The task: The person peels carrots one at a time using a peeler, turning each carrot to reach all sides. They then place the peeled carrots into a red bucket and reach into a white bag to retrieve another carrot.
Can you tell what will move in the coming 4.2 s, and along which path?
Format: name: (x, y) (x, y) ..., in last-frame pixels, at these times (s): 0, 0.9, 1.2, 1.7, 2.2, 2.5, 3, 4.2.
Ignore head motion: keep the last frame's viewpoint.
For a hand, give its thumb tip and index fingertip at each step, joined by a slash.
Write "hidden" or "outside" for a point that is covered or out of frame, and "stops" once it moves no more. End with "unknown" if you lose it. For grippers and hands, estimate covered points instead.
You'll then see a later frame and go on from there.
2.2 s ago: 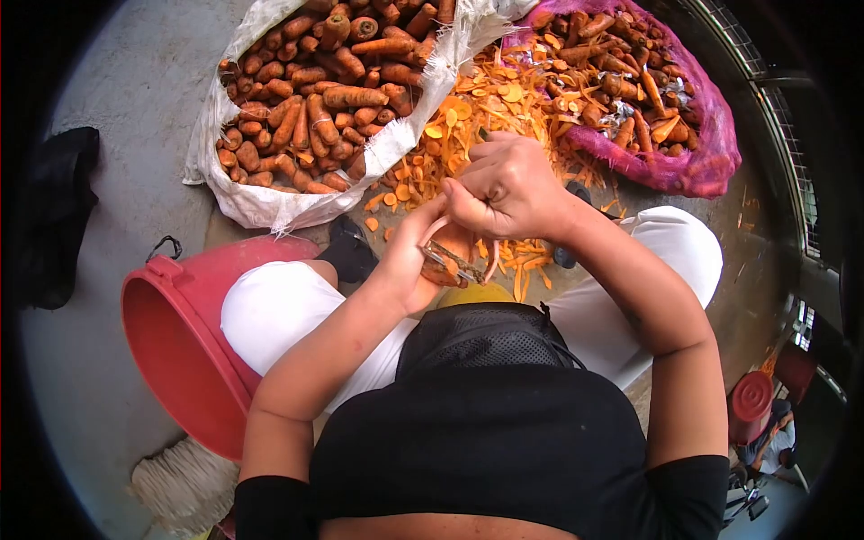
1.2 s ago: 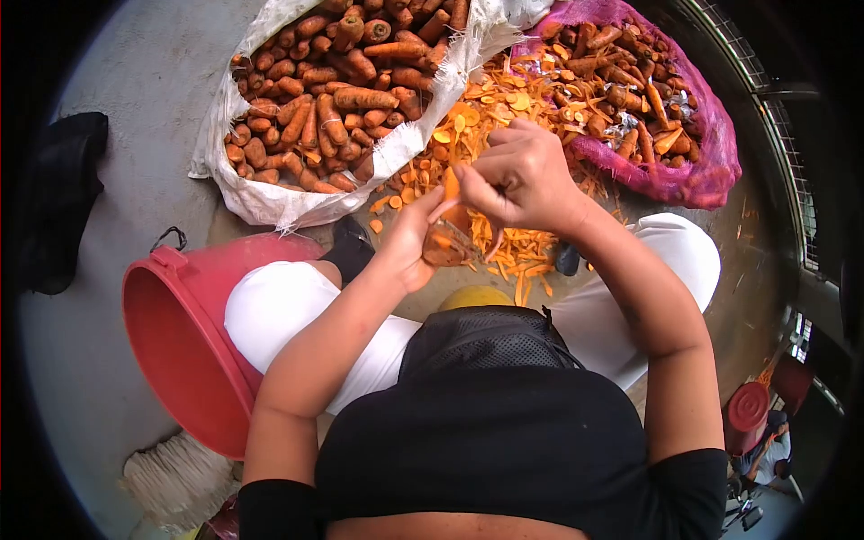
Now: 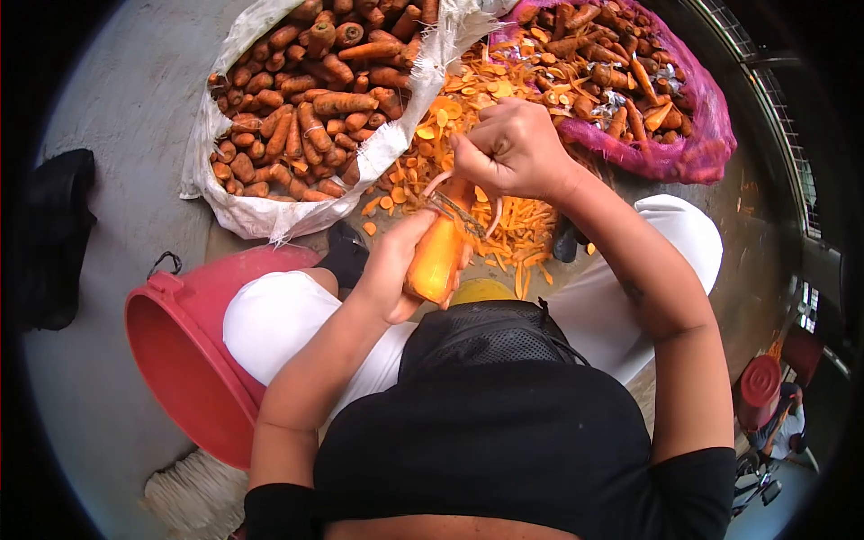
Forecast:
large carrot: (440, 246) (427, 234) (435, 238) (433, 245) (436, 254) (413, 215) (436, 227) (412, 190)
pale pink Y-peeler: (464, 200) (448, 227) (451, 236) (445, 239) (464, 174) (468, 134) (455, 223) (455, 144)
left hand: (422, 199)/(462, 209) (415, 183)/(449, 195) (429, 183)/(462, 201) (421, 181)/(457, 201) (427, 207)/(457, 236) (395, 178)/(434, 192) (423, 175)/(457, 184) (387, 159)/(436, 168)
right hand: (451, 146)/(470, 165) (434, 167)/(462, 184) (434, 180)/(468, 195) (431, 186)/(468, 200) (459, 127)/(475, 144) (479, 85)/(497, 110) (442, 166)/(472, 183) (463, 96)/(479, 121)

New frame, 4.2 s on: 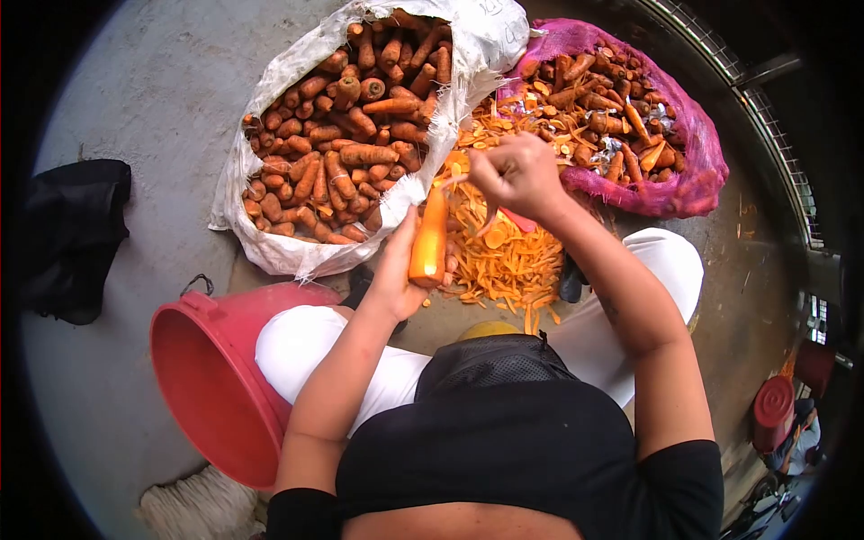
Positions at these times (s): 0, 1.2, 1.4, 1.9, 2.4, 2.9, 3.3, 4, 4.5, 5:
large carrot: (432, 235) (450, 257) (434, 244) (448, 251) (452, 263) (456, 261) (447, 241) (451, 263) (460, 258) (442, 252)
pale pink Y-peeler: (467, 197) (492, 169) (490, 165) (460, 251) (457, 263) (481, 195) (476, 198) (461, 260) (499, 176) (461, 250)
left hand: (412, 209)/(452, 217) (437, 232)/(468, 249) (420, 220)/(458, 221) (440, 213)/(463, 217) (442, 220)/(475, 243) (443, 233)/(476, 254) (436, 222)/(465, 223) (438, 226)/(465, 232) (445, 234)/(479, 246) (428, 220)/(453, 218)
right hand: (473, 158)/(486, 178) (495, 138)/(509, 156) (498, 127)/(505, 150) (457, 203)/(486, 222) (453, 216)/(479, 231) (490, 158)/(503, 177) (482, 155)/(494, 174) (456, 219)/(481, 233) (507, 142)/(521, 159) (456, 202)/(480, 218)

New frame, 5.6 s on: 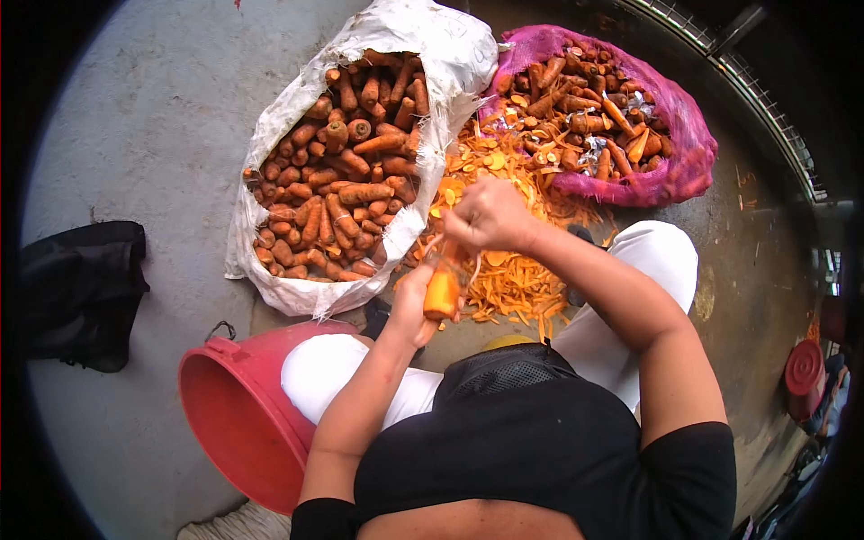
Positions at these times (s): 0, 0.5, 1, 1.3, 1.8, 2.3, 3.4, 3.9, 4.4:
large carrot: (443, 283) (435, 260) (446, 282) (447, 286) (442, 265) (446, 282) (439, 277) (443, 281) (447, 270)
pale pink Y-peeler: (452, 256) (456, 200) (448, 282) (453, 263) (459, 200) (446, 281) (442, 282) (443, 284) (486, 173)
left hand: (427, 256)/(457, 263) (415, 239)/(458, 241) (432, 247)/(458, 249) (432, 251)/(455, 253) (421, 247)/(453, 250) (429, 250)/(453, 251) (421, 244)/(447, 244) (432, 252)/(457, 259) (429, 254)/(467, 259)
right hand: (446, 214)/(467, 228) (463, 165)/(476, 184) (439, 239)/(464, 250) (447, 219)/(472, 231) (465, 166)/(477, 186) (435, 241)/(460, 250) (431, 238)/(456, 249) (432, 239)/(458, 248) (489, 138)/(513, 164)

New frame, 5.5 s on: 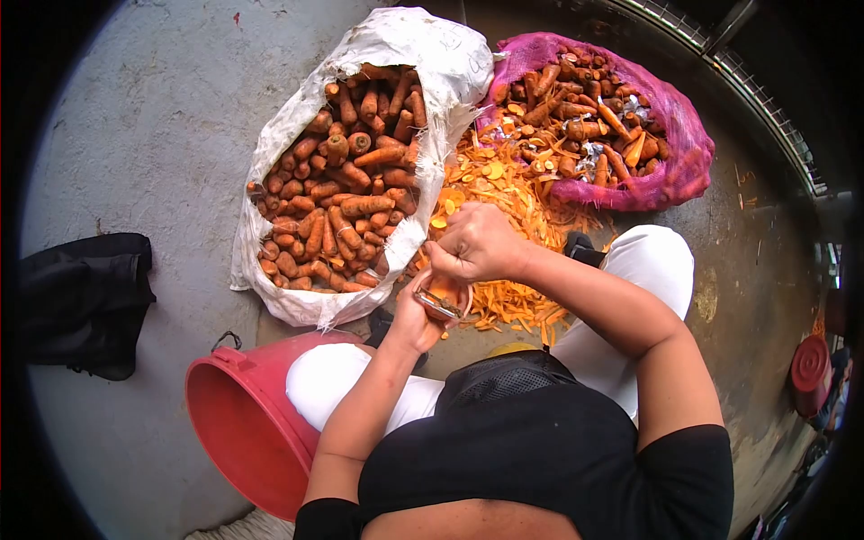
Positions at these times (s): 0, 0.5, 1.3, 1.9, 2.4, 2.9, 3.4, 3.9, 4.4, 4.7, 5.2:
large carrot: (441, 293) (444, 294) (445, 280) (442, 297) (433, 277) (441, 294) (436, 280) (440, 294) (443, 278) (431, 272) (441, 289)
pale pink Y-peeler: (441, 296) (444, 295) (465, 213) (445, 292) (463, 208) (446, 292) (490, 193) (446, 293) (491, 194) (444, 269) (442, 263)
left hand: (427, 261)/(456, 269) (429, 264)/(459, 277) (430, 266)/(459, 276) (426, 266)/(458, 272) (416, 264)/(455, 260) (426, 261)/(452, 262) (423, 268)/(463, 264) (425, 260)/(458, 273) (429, 265)/(469, 265) (413, 252)/(442, 254) (428, 267)/(457, 276)
right hand: (430, 251)/(454, 260) (435, 250)/(457, 261) (473, 172)/(485, 192) (435, 251)/(460, 260) (470, 169)/(482, 186) (437, 251)/(459, 260) (498, 156)/(513, 178) (436, 252)/(464, 263) (499, 159)/(518, 180) (439, 227)/(463, 243) (434, 227)/(463, 237)

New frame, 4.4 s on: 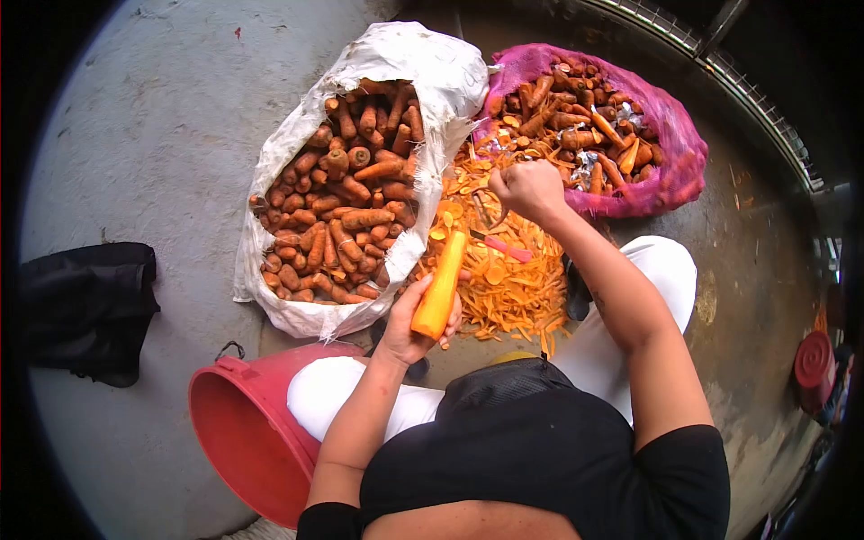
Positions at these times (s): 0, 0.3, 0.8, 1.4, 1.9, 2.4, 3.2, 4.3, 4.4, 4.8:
large carrot: (440, 286) (429, 282) (439, 297) (434, 304) (445, 295) (430, 295) (447, 291) (435, 284) (427, 275) (418, 259)
pale pink Y-peeler: (486, 205) (441, 277) (439, 273) (434, 305) (474, 213) (438, 293) (490, 197) (488, 203) (478, 221) (484, 241)
left hand: (427, 274)/(465, 274) (411, 262)/(440, 263) (426, 277)/(454, 285) (410, 271)/(441, 278) (426, 286)/(454, 296) (412, 271)/(435, 269) (431, 281)/(463, 288) (416, 271)/(456, 274) (405, 266)/(449, 265) (427, 263)/(424, 249)
right hand: (493, 171)/(512, 190) (435, 238)/(459, 252) (431, 238)/(459, 247) (423, 267)/(447, 275) (474, 183)/(498, 199) (429, 255)/(454, 264) (493, 166)/(509, 184) (494, 179)/(514, 201) (470, 209)/(499, 224) (493, 249)/(504, 240)

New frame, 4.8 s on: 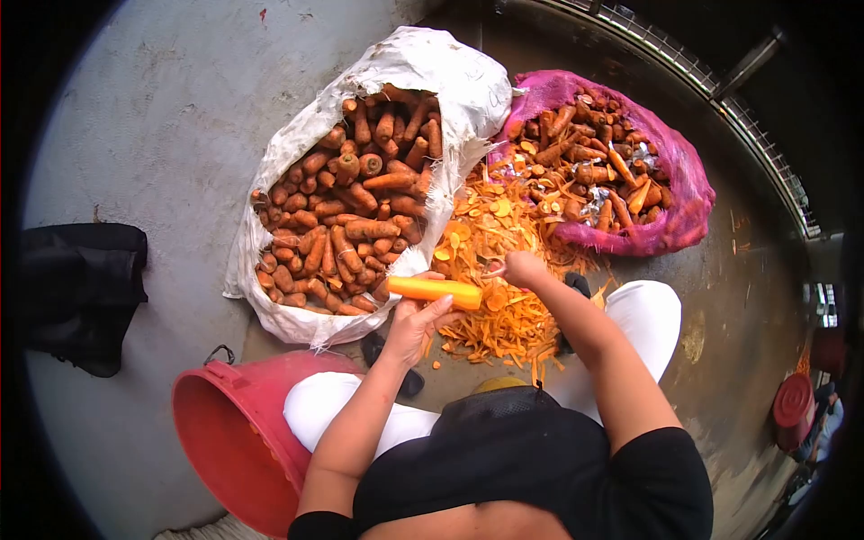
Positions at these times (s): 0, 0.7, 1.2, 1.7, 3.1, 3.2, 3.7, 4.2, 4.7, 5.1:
large carrot: (435, 290) (432, 292) (442, 287) (455, 330) (419, 280) stops
pale pink Y-peeler: (491, 269) (500, 272) (510, 264) hidden (476, 298) (476, 298) (476, 294) stops
pink-handled knife: (507, 278) (494, 270) (500, 267) (481, 280) (438, 276) stops
left hand: (444, 296)/(441, 279) (446, 301)/(441, 282) (442, 282)/(446, 274) (442, 334)/(470, 311) (420, 287)/(412, 279) (419, 288)/(412, 280) (418, 284)/(409, 275) (424, 285)/(413, 277) (433, 289)/(427, 283) (429, 290)/(419, 280)
right hand: (500, 278)/(511, 269) (502, 279)/(516, 277) (493, 256)/(494, 263) (481, 298)/(478, 273) (456, 293)/(459, 294) (456, 293)/(459, 291) (459, 292)/(458, 293) (458, 289)/(464, 296) (453, 286)/(454, 292) (457, 288)/(458, 293)

